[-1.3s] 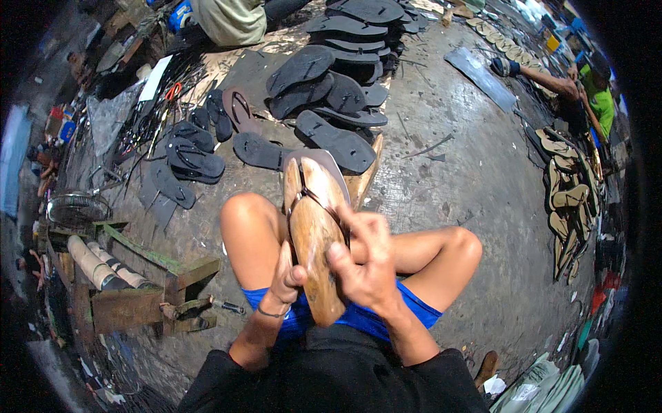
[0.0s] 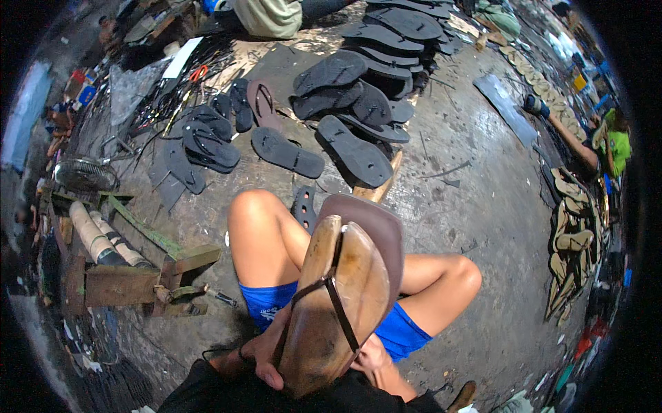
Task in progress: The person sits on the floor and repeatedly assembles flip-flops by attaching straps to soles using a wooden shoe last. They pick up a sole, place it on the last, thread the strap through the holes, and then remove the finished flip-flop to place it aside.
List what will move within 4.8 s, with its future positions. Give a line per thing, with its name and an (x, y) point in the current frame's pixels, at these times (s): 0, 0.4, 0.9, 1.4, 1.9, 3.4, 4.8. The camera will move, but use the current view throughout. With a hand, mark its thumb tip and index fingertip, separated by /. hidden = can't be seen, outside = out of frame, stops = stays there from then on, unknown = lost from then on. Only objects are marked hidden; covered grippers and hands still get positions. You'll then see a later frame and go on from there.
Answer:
wooden shoe last: (331, 305) (328, 238) (385, 314) (392, 344) (402, 354) (418, 219) (417, 206)
brown flip-flop: (367, 258) (325, 200) (371, 282) (378, 318) (422, 290) (320, 205) (230, 107)
brown flip-flop: (354, 151) (354, 151) (354, 151) (354, 151) (354, 151) (354, 151) (349, 214)
left hand: (286, 374)/(325, 308) (344, 296)/(315, 224) (346, 277)/(342, 270) (349, 342)/(345, 357) (357, 333)/(369, 314) (279, 167)/(337, 163) (343, 233)/(341, 203)
right hand: (352, 328)/(335, 329) (330, 333)/(364, 270) (413, 329)/(377, 282) (426, 363)/(402, 316) (415, 328)/(401, 281) (414, 238)/(429, 223) (365, 233)/(381, 213)

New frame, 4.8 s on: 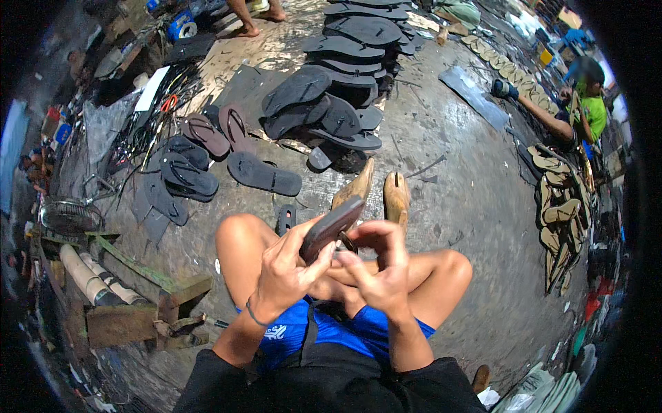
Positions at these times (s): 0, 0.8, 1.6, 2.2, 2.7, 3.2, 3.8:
brown flip-flop: (332, 229) (315, 312) (319, 306) (314, 302) (281, 238) (275, 261) (275, 267)
wooden shoe last: (355, 186) (355, 186) (355, 186) (369, 204) (364, 281) (306, 305) (300, 307)
left hand: (329, 248)/(322, 220) (313, 326)/(317, 294) (310, 314)/(303, 293) (319, 311)/(329, 283) (272, 229)/(290, 219) (255, 270)/(286, 255) (252, 276)/(288, 259)
right hand: (350, 245)/(363, 224) (336, 320)/(325, 289) (332, 311)/(333, 285) (347, 222)/(378, 203) (394, 303)/(374, 288) (329, 342)/(344, 305) (333, 344)/(349, 307)

